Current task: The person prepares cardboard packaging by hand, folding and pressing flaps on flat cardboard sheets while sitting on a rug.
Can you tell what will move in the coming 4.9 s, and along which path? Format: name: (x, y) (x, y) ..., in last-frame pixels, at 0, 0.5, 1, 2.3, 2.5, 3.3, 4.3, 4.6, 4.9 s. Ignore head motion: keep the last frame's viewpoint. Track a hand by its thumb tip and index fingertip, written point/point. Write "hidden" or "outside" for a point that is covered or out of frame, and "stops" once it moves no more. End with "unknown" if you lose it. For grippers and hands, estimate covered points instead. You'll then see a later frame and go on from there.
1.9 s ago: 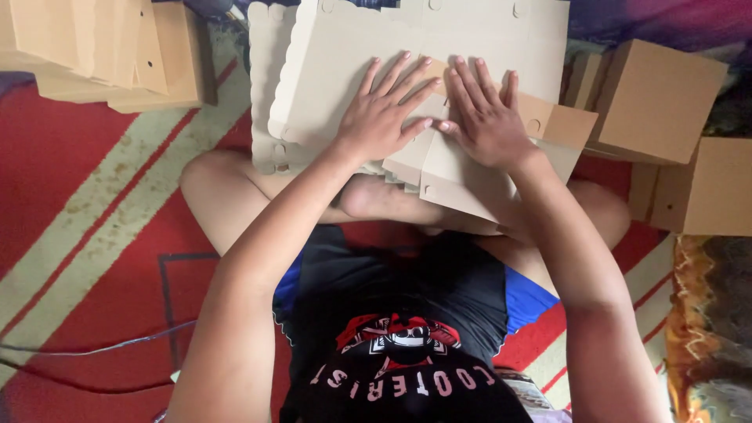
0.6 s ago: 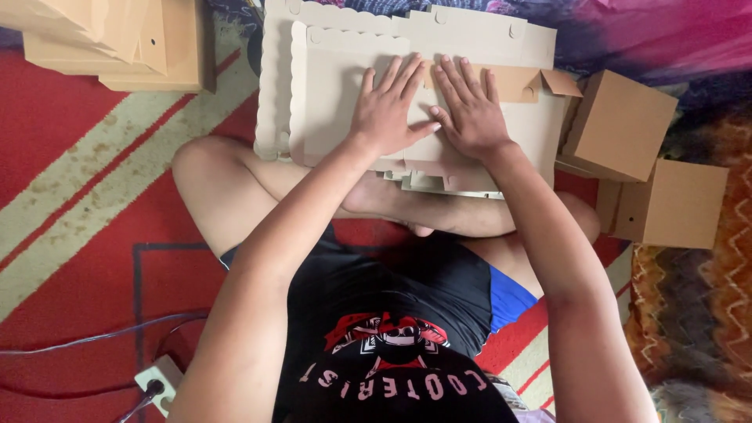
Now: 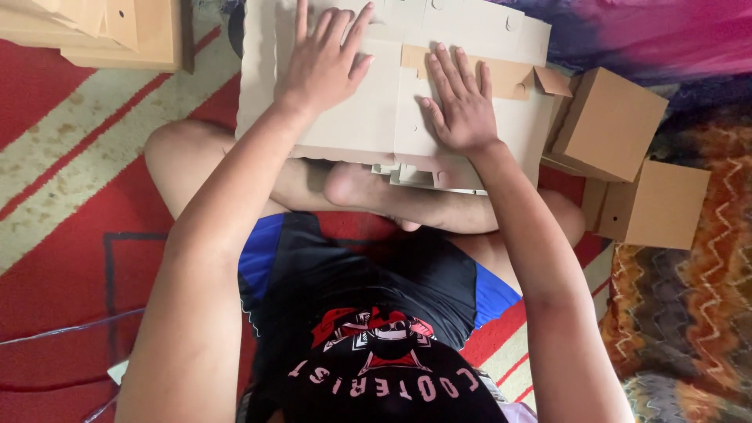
left hand: (377, 56)/(371, 5) (377, 91)/(382, 44) (382, 93)/(385, 44) (373, 74)/(366, 34) (366, 71)/(365, 34) (360, 75)/(365, 35) stops
right hand: (425, 100)/(431, 56) (424, 99)/(429, 55) (383, 95)/(386, 43) (388, 89)/(390, 43) (371, 85)/(374, 38) (365, 91)/(367, 50) (364, 79)/(364, 50) (368, 76)/(374, 51) (382, 80)/(389, 50)

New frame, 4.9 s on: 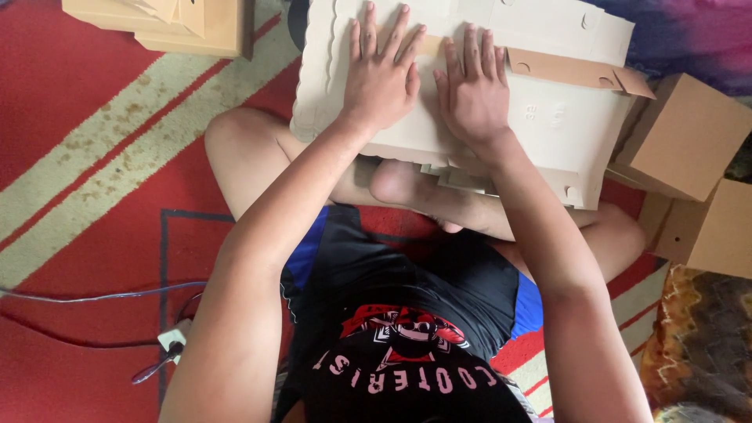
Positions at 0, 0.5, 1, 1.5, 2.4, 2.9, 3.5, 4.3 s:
left hand: (417, 66)/(425, 26) (417, 68)/(425, 26) (418, 68)/(425, 28) (410, 67)/(413, 48) (369, 64)/(358, 33) (410, 42)/(360, 23) (437, 28)/(392, 29) (443, 30)/(386, 29)
right hand: (437, 72)/(448, 40) (438, 79)/(465, 41) (445, 81)/(466, 43) (448, 78)/(467, 41) (444, 80)/(464, 40) (448, 77)/(460, 37) (441, 77)/(448, 34) (427, 72)/(454, 23)

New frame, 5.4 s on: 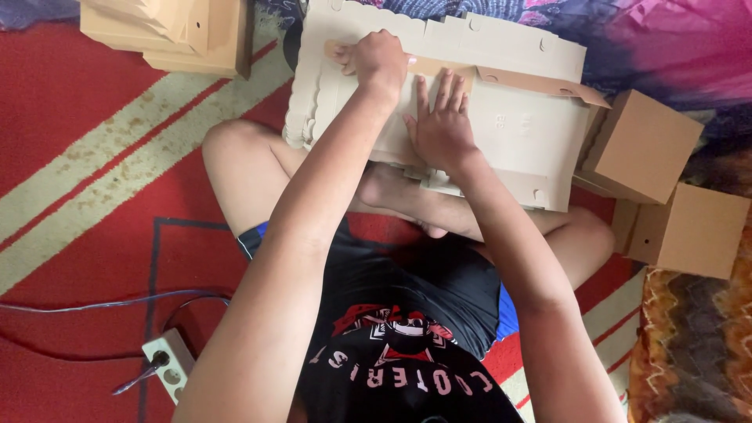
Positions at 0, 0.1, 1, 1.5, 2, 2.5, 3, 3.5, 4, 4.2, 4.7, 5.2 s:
flat die-cut cardboard box blank: (449, 118) (450, 117) (452, 116) (431, 106) (433, 105) (453, 119) (457, 121) (453, 123) (454, 125) (466, 128) (481, 113) (475, 108)
left hand: (413, 57)/(364, 56) (415, 57)/(365, 54) (356, 116)/(326, 69) (334, 136)/(321, 102) (337, 109)/(322, 66) (359, 121)/(331, 69) (343, 115)/(347, 74) (359, 137)/(344, 50) (347, 92)/(348, 38) (339, 76)/(368, 58) (389, 40)/outside (381, 138)/(362, 102)
right hand: (405, 117)/(421, 78) (405, 116)/(421, 78) (404, 116)/(418, 76) (400, 112)/(403, 73) (366, 160)/(365, 76) (373, 173)/(361, 88) (359, 152)/(362, 88) (362, 165)/(348, 127) (374, 168)/(362, 130) (394, 169)/(384, 134) (406, 161)/(397, 130) (395, 122)/(396, 114)

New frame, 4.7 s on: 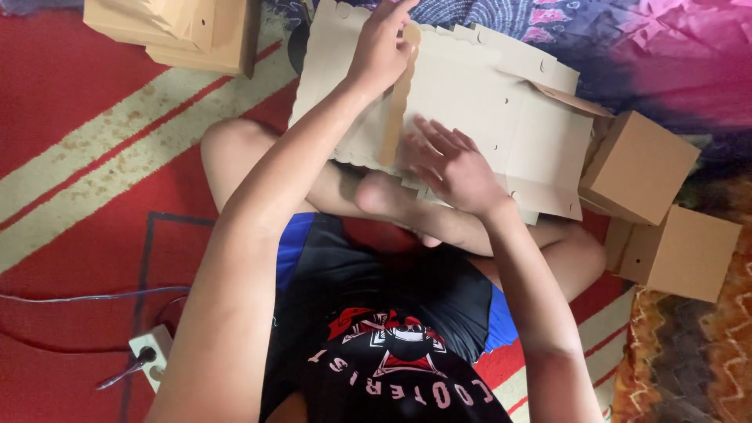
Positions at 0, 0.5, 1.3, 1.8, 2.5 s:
left hand: (402, 42)/outside (389, 144)/(371, 105) (391, 143)/(396, 111) (391, 144)/(395, 120) (388, 145)/(397, 128)
right hand: (414, 169)/(407, 137) (403, 127)/(405, 119) (399, 62)/(424, 65) (401, 42)/(423, 49) (391, 113)/(411, 86)

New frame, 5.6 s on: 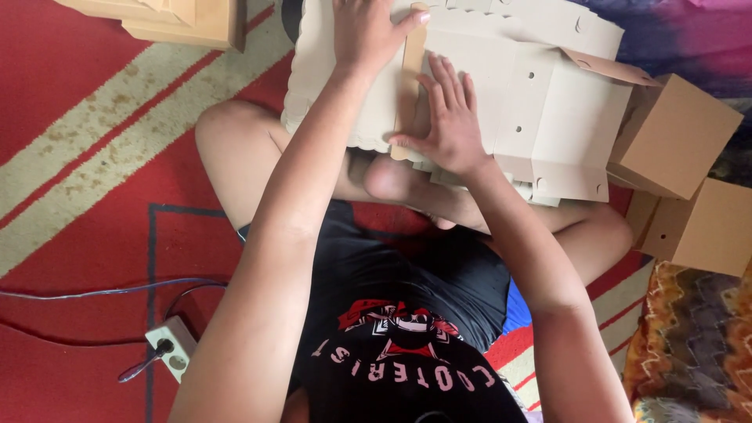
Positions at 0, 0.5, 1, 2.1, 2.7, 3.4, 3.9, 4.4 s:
flat die-cut cardboard box blank: (508, 106) (508, 103) (509, 103) (517, 99) (486, 90) (486, 86) (500, 88) (508, 75)
right hand: (386, 142)/(418, 77) (384, 175)/(402, 94) (388, 197)/(398, 136) (476, 95)/(496, 42) (460, 127)/(473, 59) (423, 143)/(440, 27) (414, 130)/(438, 37) (505, 38)/(480, 17)

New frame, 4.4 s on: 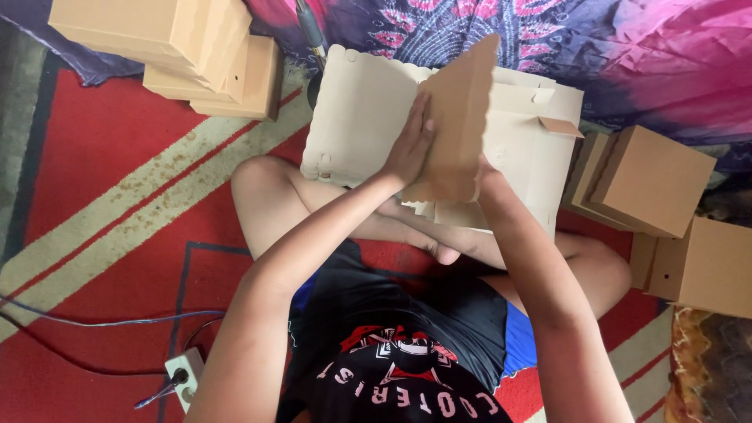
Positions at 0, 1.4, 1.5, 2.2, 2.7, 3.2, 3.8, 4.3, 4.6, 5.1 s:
flat die-cut cardboard box blank: (476, 141) (478, 150) (480, 151) (482, 153) (487, 161) (487, 166) (487, 161) (489, 167) (492, 173) (489, 167)
left hand: (430, 116)/(426, 93) (462, 167)/(445, 109) (466, 159)/(447, 100) (438, 141)/(432, 102) (422, 227)/(416, 183) (442, 155)/(432, 115) (449, 136)/(440, 96) (426, 208)/(419, 164) (430, 231)/(418, 180) (455, 132)/(443, 91)
right hand: (475, 114)/(450, 99) (461, 131)/(468, 104) (463, 130)/(471, 102) (462, 136)/(474, 103) (464, 139)/(476, 105) (462, 142)/(475, 109) stops

